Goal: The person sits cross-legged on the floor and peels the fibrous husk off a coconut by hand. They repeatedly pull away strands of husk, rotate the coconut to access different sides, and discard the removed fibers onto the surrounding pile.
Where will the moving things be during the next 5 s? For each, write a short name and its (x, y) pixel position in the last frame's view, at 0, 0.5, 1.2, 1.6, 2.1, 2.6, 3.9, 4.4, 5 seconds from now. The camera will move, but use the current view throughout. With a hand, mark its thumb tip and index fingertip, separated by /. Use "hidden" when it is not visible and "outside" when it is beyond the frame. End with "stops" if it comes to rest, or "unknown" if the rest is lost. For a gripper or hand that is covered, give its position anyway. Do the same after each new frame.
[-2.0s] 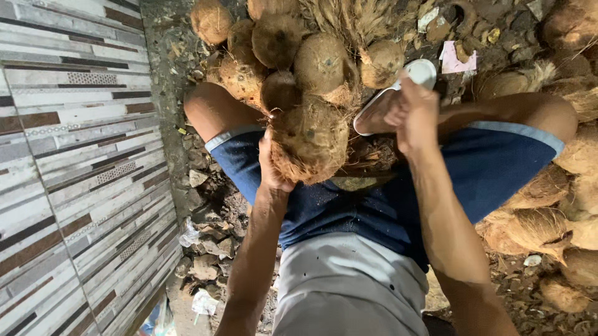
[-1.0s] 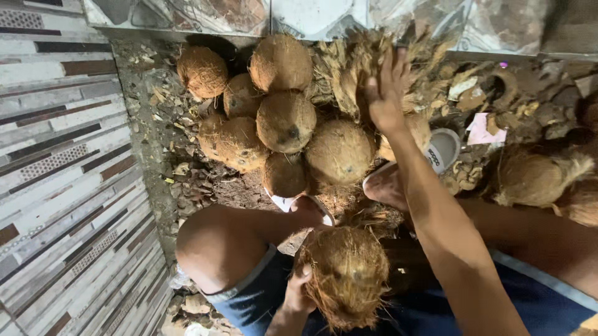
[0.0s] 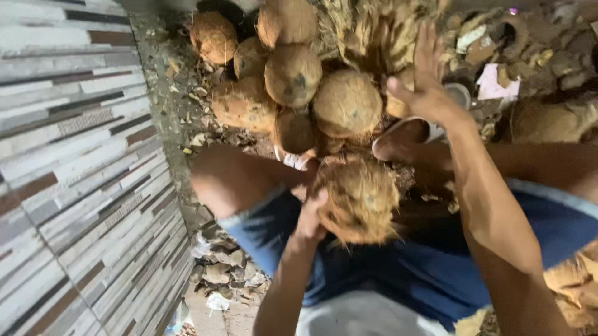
brown fibrous coconut: (357, 199) (369, 227) (373, 252) (390, 256) (392, 260) (387, 247) (376, 250) (384, 247) (374, 245)
left hand: (329, 196)/(343, 172) (331, 222)/(330, 180) (345, 218)/(352, 188) (373, 235)/(353, 200) (378, 248)/(364, 202) (365, 224)/(361, 198) (353, 221)/(358, 197) (359, 220)/(355, 187) (372, 223)/(370, 203)
right hand: (384, 86)/(422, 30) (368, 279)/(403, 196) (438, 333)/(412, 286) (465, 300)/(423, 291) (446, 284)/(420, 287) (432, 284)/(414, 290) (429, 277)/(411, 291) (450, 288)/(431, 301) (417, 226)/(420, 260)

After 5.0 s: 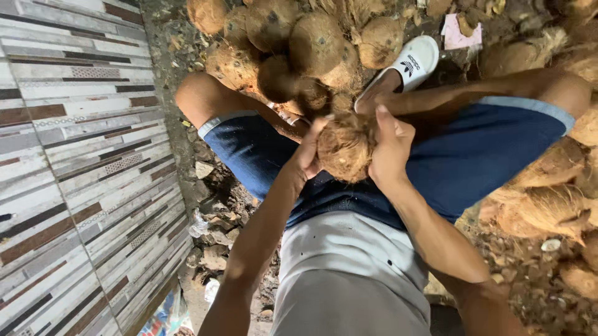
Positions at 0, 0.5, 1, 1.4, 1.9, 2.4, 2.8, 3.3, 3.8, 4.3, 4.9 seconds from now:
left hand: (338, 116)/(345, 126) (367, 134)/(357, 131) (358, 125)/(352, 129) (358, 114)/(347, 120) (349, 114)/(330, 112) (348, 126)/(337, 111) (346, 112)/(340, 119) (351, 115)/(344, 124) (349, 114)/(350, 116) (354, 111)/(343, 108) (350, 114)/(347, 116)
right hand: (378, 114)/(386, 148) (374, 112)/(374, 136) (373, 106)/(366, 128) (374, 105)/(362, 133) (369, 106)/(361, 124) (389, 98)/(387, 129) (361, 116)/(358, 114) (368, 117)/(362, 134) (356, 126)/(350, 117) (370, 116)/(362, 134) (359, 117)/(357, 119)

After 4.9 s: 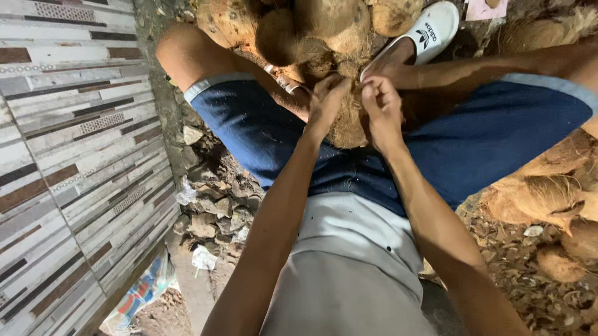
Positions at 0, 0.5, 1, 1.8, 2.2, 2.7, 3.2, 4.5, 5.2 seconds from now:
brown fibrous coconut: (349, 118) (350, 117) (348, 118) (353, 115) (356, 117) (357, 117) (357, 114) (364, 108) (356, 125)
tuft of coconut husk: hidden hidden hidden hidden (386, 132) (411, 91) (384, 1) hidden hidden
left hand: (357, 84)/(352, 86) (355, 84)/(352, 82) (361, 79)/(353, 74) (367, 77)/(360, 77) (368, 87)/(354, 73) (370, 89)/(358, 78) (373, 99)/(360, 94) (374, 90)/(363, 91) (357, 90)/(350, 101)
right hand: (367, 88)/(365, 90) (411, 74)/(399, 113) (392, 80)/(391, 117) (410, 89)/(410, 127) (396, 117)/(401, 149) (438, 49)/(437, 88) (376, 15)/outside unknown

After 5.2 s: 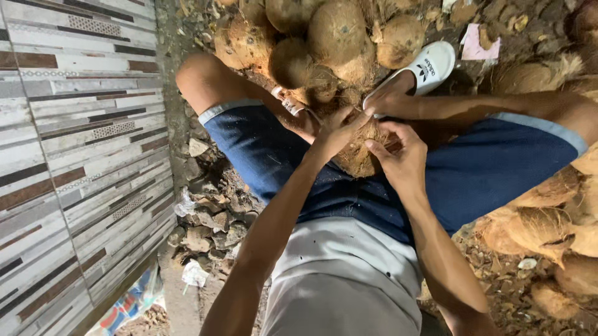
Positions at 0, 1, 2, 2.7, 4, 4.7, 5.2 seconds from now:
brown fibrous coconut: (361, 147) (365, 144) (366, 141) (368, 128) (368, 141) stops
left hand: (363, 115)/(356, 125) (370, 114)/(368, 116) (362, 112)/(368, 116) (330, 84)/(345, 104) (326, 174)/(350, 109) (358, 113)/(380, 113) (358, 109)/(378, 107)
right hand: (367, 146)/(381, 130) (370, 135)/(385, 126) (370, 133)/(383, 121) (369, 154)/(377, 136) (422, 145)/(405, 172) (436, 136)/(420, 157) (447, 125)/(413, 160)

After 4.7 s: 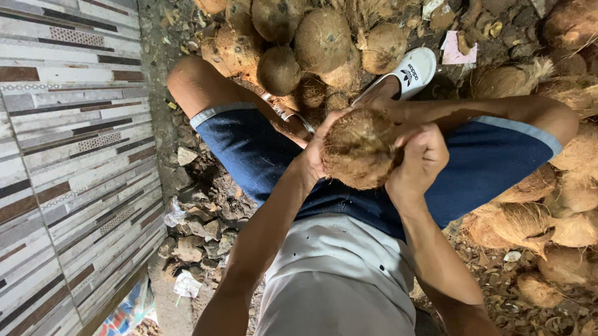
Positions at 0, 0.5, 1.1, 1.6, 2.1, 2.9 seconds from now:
brown fibrous coconut: (361, 148) (362, 146) (357, 150) (349, 148) (372, 136) (346, 144)
left hand: (348, 121)/(368, 119) (348, 117)/(366, 113) (348, 114)/(362, 109) (337, 108)/(349, 101) (385, 147)/(369, 96) (352, 115)/(347, 114)
right hand: (422, 143)/(408, 162) (432, 131)/(402, 165) (425, 120)/(400, 157) (379, 141)/(375, 143) (382, 131)/(382, 136) (349, 143)/(346, 135)

